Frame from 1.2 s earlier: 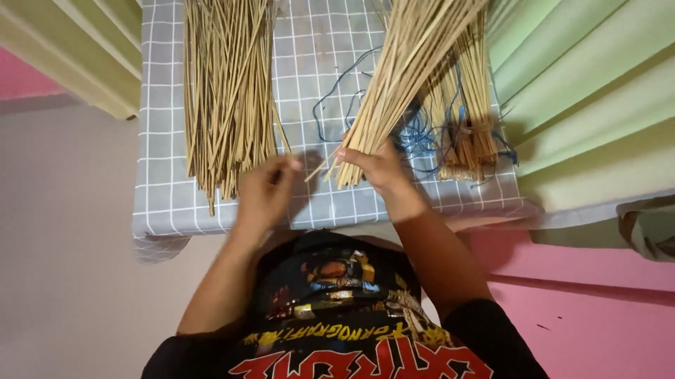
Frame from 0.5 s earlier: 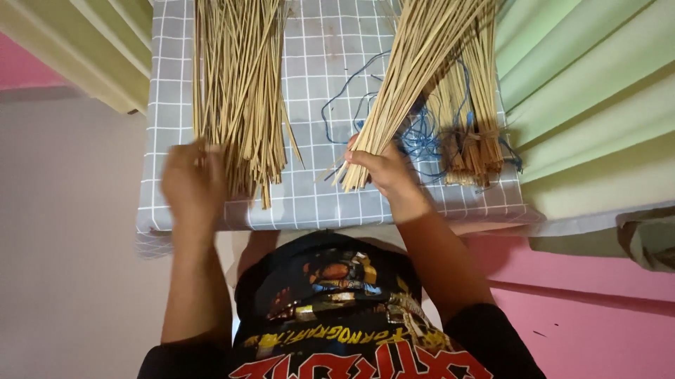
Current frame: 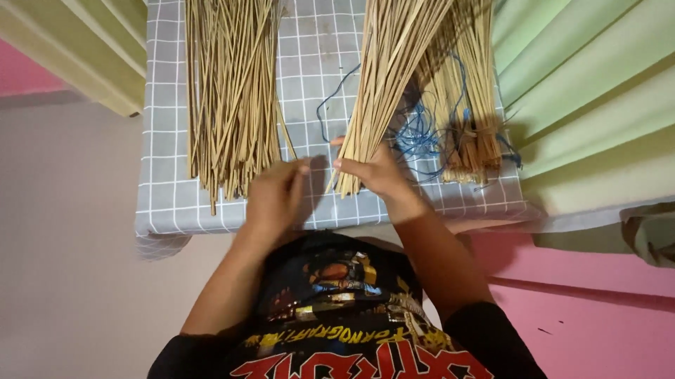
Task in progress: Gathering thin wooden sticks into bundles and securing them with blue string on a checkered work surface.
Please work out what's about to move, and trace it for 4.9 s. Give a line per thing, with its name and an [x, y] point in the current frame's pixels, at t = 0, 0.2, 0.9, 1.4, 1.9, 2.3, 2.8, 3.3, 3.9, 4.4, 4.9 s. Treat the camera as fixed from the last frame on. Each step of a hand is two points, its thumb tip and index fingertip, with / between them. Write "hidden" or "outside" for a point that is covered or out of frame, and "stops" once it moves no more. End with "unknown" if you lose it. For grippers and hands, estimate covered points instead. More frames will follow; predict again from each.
bundle of thin wooden sticks: [387, 82] [394, 85] [389, 82] [399, 82] [399, 80] [391, 81] [403, 80] [406, 78] [388, 76] [407, 83] [400, 81]
thin wooden stick: hidden hidden hidden hidden hidden hidden [293, 84] [202, 73] hidden hidden hidden
left hand: [301, 171]/[304, 169] [209, 144]/[210, 151] [196, 153]/[194, 150] [307, 175]/[310, 169] [195, 158]/[196, 160] [274, 164]/[278, 161] [281, 162]/[286, 162] [199, 143]/[197, 146] [340, 185]/[338, 187] [233, 152]/[241, 160] [196, 152]/[204, 162]
right hand: [333, 164]/[338, 145] [338, 159]/[342, 140] [335, 158]/[340, 142] [336, 161]/[342, 143] [336, 156]/[342, 142] [333, 160]/[337, 144] [340, 154]/[344, 141] [340, 154]/[345, 141] [333, 159]/[337, 146] [344, 148]/[348, 143] [341, 151]/[345, 145]

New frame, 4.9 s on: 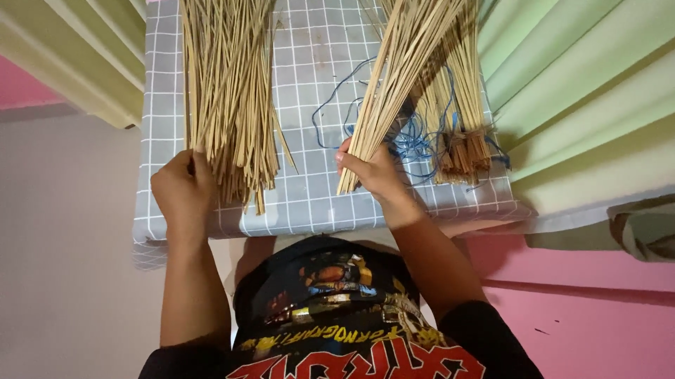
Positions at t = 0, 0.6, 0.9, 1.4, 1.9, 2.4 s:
bundle of thin wooden sticks: [391, 86] [377, 86] [372, 84] [382, 88] [383, 84] [375, 88]
thin wooden stick: hidden hidden hidden [313, 102] [226, 81] hidden
left hand: [196, 158]/[204, 168] [324, 182]/[318, 180] [341, 195]/[341, 195] [293, 179]/[297, 182] [216, 157]/[209, 161] [310, 181]/[318, 183]

